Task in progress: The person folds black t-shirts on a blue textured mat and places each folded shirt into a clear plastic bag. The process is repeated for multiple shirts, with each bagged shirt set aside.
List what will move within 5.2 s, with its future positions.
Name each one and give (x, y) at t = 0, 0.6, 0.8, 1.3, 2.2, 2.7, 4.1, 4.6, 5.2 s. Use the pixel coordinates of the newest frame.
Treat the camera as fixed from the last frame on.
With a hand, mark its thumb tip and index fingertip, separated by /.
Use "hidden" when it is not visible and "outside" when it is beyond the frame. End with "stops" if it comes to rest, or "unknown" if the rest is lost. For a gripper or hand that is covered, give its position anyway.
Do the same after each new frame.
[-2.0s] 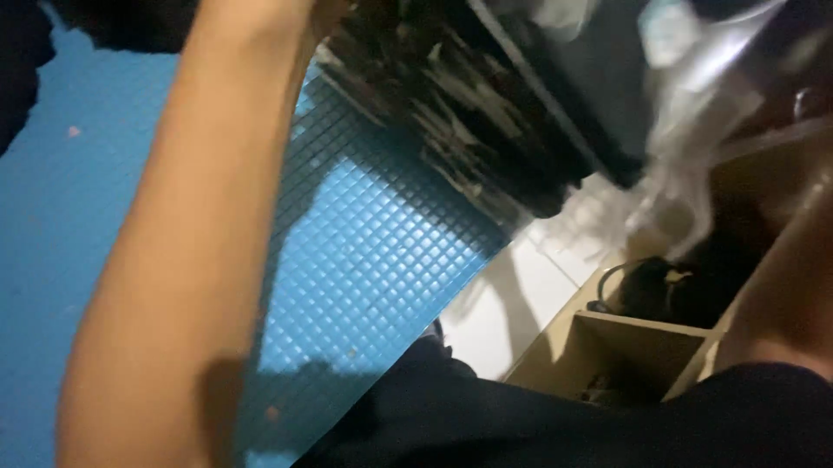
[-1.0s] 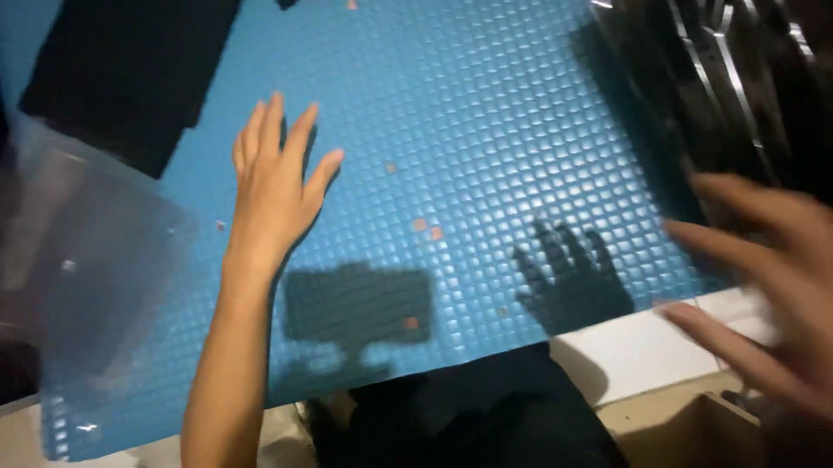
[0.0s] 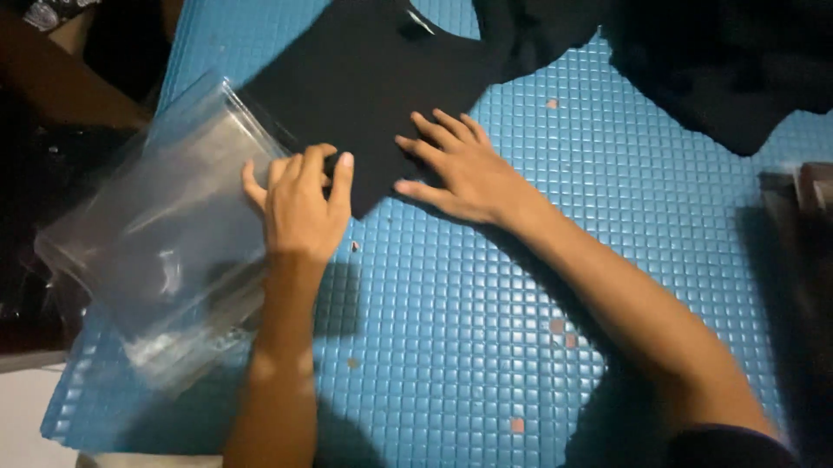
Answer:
folded black t-shirt with white label: (364, 97) (515, 223) (514, 250) (511, 247) (502, 248) (507, 267) (500, 265) stops
left hand: (351, 165)/(334, 156) (457, 244)/(445, 207) (451, 238)/(422, 209) (424, 213)/(403, 189) (421, 251)/(413, 213) (437, 217)/(418, 170) (495, 235)/(491, 189) (495, 242)/(497, 215) (494, 242)/(490, 198)
right hand: (398, 193)/(400, 149) (588, 221)/(630, 179) (594, 225)/(625, 187) (603, 239)/(620, 234) (602, 233)/(612, 227) (584, 204)/(605, 184) (509, 217)/(510, 201) (510, 220)/(514, 210) (512, 217)/(513, 201)

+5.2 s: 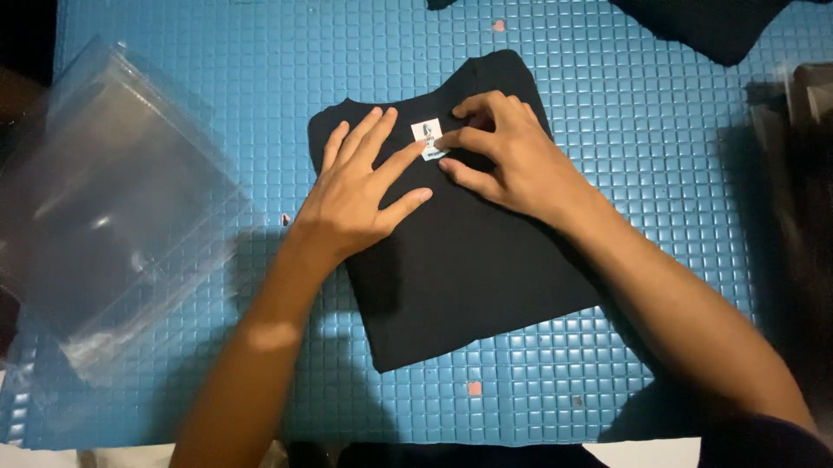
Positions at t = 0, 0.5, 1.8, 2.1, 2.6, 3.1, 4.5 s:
folded black t-shirt with white label: (449, 221) (450, 223) (456, 222) (501, 156) (488, 232) (484, 193) (503, 187)
clear plastic bag: (111, 202) (111, 202) (111, 202) (111, 202) (111, 202) (111, 202) (108, 184)
left hand: (430, 195)/(422, 145) (427, 197)/(425, 153) (363, 147)/(332, 98) (334, 130)/(304, 80) (443, 246)/(430, 179) (419, 196)/(403, 141) (52, 128)/(45, 117)
right hand: (442, 165)/(444, 146) (441, 166)/(441, 145) (500, 133)/(527, 87) (571, 65)/(591, 22) (647, 258)/(654, 306) (499, 212)/(498, 150) (508, 217)/(535, 160)

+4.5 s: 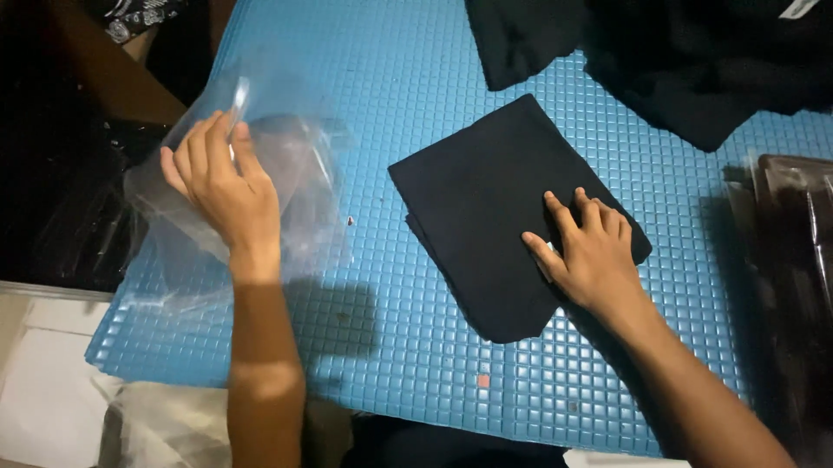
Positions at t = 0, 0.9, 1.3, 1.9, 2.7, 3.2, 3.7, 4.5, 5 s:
folded black t-shirt with white label: (514, 214) (514, 214) (514, 214) (514, 214) (524, 221) (529, 222) (539, 229) (590, 238) (575, 240)
clear plastic bag: (247, 169) (442, 134) (484, 144) (480, 147) (499, 154) (497, 136) (454, 148) (426, 126) (428, 121)
left hand: (239, 125)/(234, 119) (462, 219)/(471, 192) (463, 230)/(441, 214) (420, 197)/(443, 163) (443, 235)/(450, 213) (441, 197)/(440, 193) (428, 197)/(397, 167) (411, 181)/(389, 150) (419, 181)/(395, 153)
right hand: (525, 237)/(550, 199) (542, 237)/(565, 195) (561, 232)/(586, 195) (602, 198)/(660, 171) (600, 217)/(615, 173) (611, 224)/(629, 183) (612, 227)/(632, 206) (634, 241)/(625, 195) (591, 260)/(576, 205)

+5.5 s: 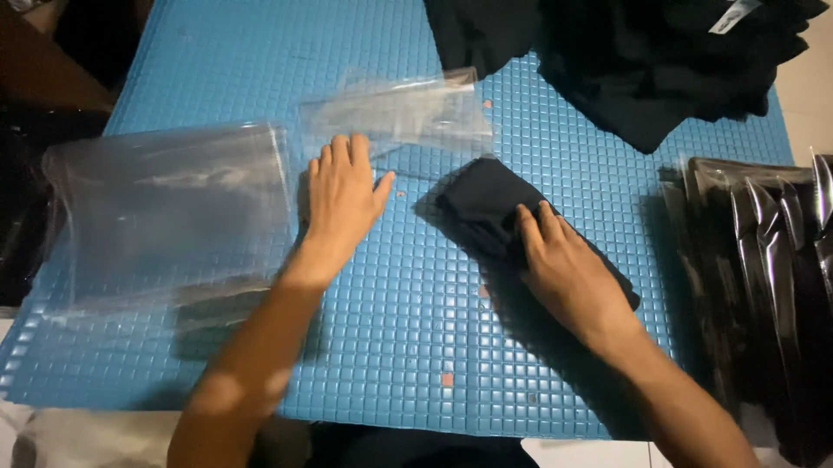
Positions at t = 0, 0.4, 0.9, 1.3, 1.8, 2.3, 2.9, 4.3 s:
folded black t-shirt with white label: (534, 241) (550, 216) (598, 225) (554, 235) (496, 190) (522, 221) (525, 236) (525, 236)
clear plastic bag: (397, 117) (396, 112) (397, 93) (408, 103) (403, 99) (350, 66) (368, 78) (425, 133)
left hand: (385, 180)/(364, 149) (356, 175)/(361, 156) (368, 157)/(375, 152) (375, 175)/(379, 127) (390, 189)/(398, 134) (334, 148)/(313, 90) (363, 157)/(365, 113) (448, 279)/(440, 302)
right hand: (526, 270)/(521, 211) (549, 240)/(553, 171) (606, 246)/(607, 237) (587, 261)/(549, 208) (518, 222)/(502, 173) (552, 243)/(525, 179) (452, 191)/(432, 170) (393, 52)/outside

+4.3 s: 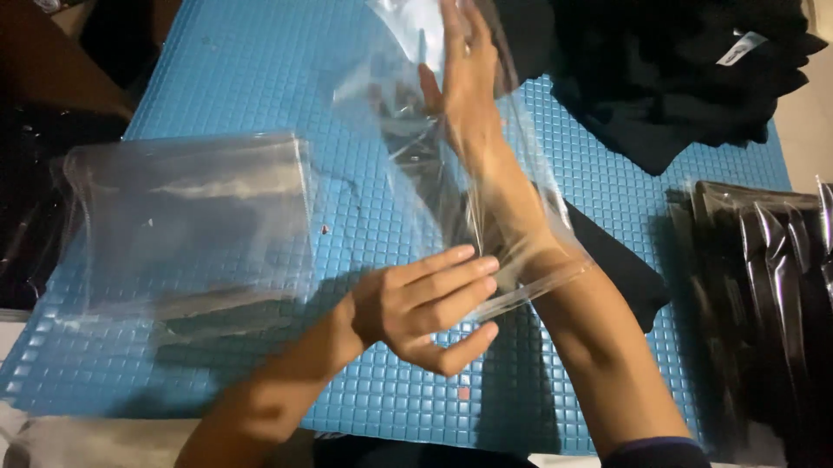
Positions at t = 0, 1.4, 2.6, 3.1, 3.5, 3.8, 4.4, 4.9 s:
folded black t-shirt with white label: (583, 260) (583, 260) (576, 244) (528, 296) (511, 246) (507, 206) (488, 203) (471, 191)
clear plastic bag: (462, 156) (433, 122) (438, 105) (433, 111) (425, 119) (431, 108) (443, 123) (446, 132)
left hand: (489, 300)/(487, 324) (386, 159)/(383, 166) (405, 163)/(400, 171) (420, 171)/(411, 181) (432, 185)/(427, 188) (443, 193)/(442, 195) (444, 211)/(481, 200) (464, 235)/(499, 232)
right hand: (424, 74)/(442, 15) (445, 161)/(471, 102) (587, 267)/(569, 206) (577, 321)/(519, 254) (543, 268)/(514, 196) (525, 234)/(523, 159) (488, 222)/(495, 160) (477, 197)/(482, 140)

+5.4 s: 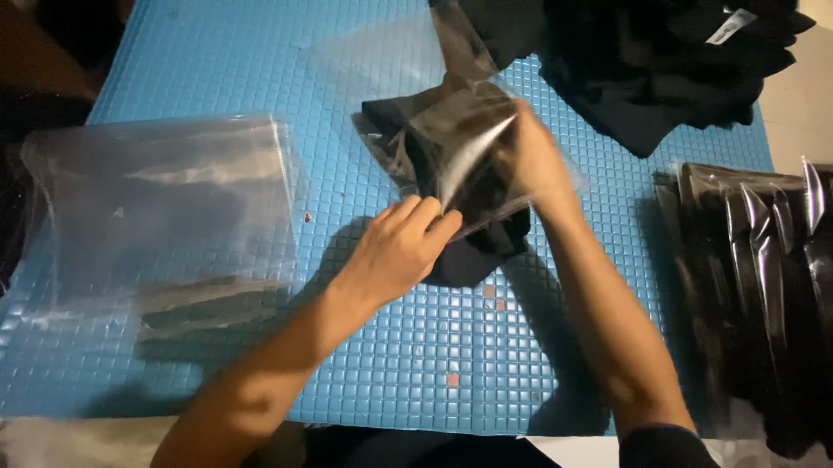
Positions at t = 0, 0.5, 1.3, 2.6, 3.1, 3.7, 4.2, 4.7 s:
folded black t-shirt with white label: (452, 175) (445, 174) (428, 138) (446, 179) (445, 181) (459, 182) (450, 175) (437, 174)
clear plastic bag: (436, 117) (429, 124) (422, 121) (455, 192) (453, 187) (466, 192) (456, 187) (450, 188)
left hand: (437, 220)/(460, 215) (429, 219)/(447, 221) (405, 235)/(445, 190) (444, 329)/(477, 287) (457, 376)/(477, 287) (452, 366)/(479, 293) (423, 333)/(471, 286) (454, 376)/(469, 295)
right hand: (488, 139)/(492, 107) (469, 195)/(442, 163) (378, 138)/(369, 102) (433, 121)/(475, 81) (456, 232)/(451, 194) (457, 228)/(447, 186) (420, 188)/(454, 128) (434, 125)/(463, 89)

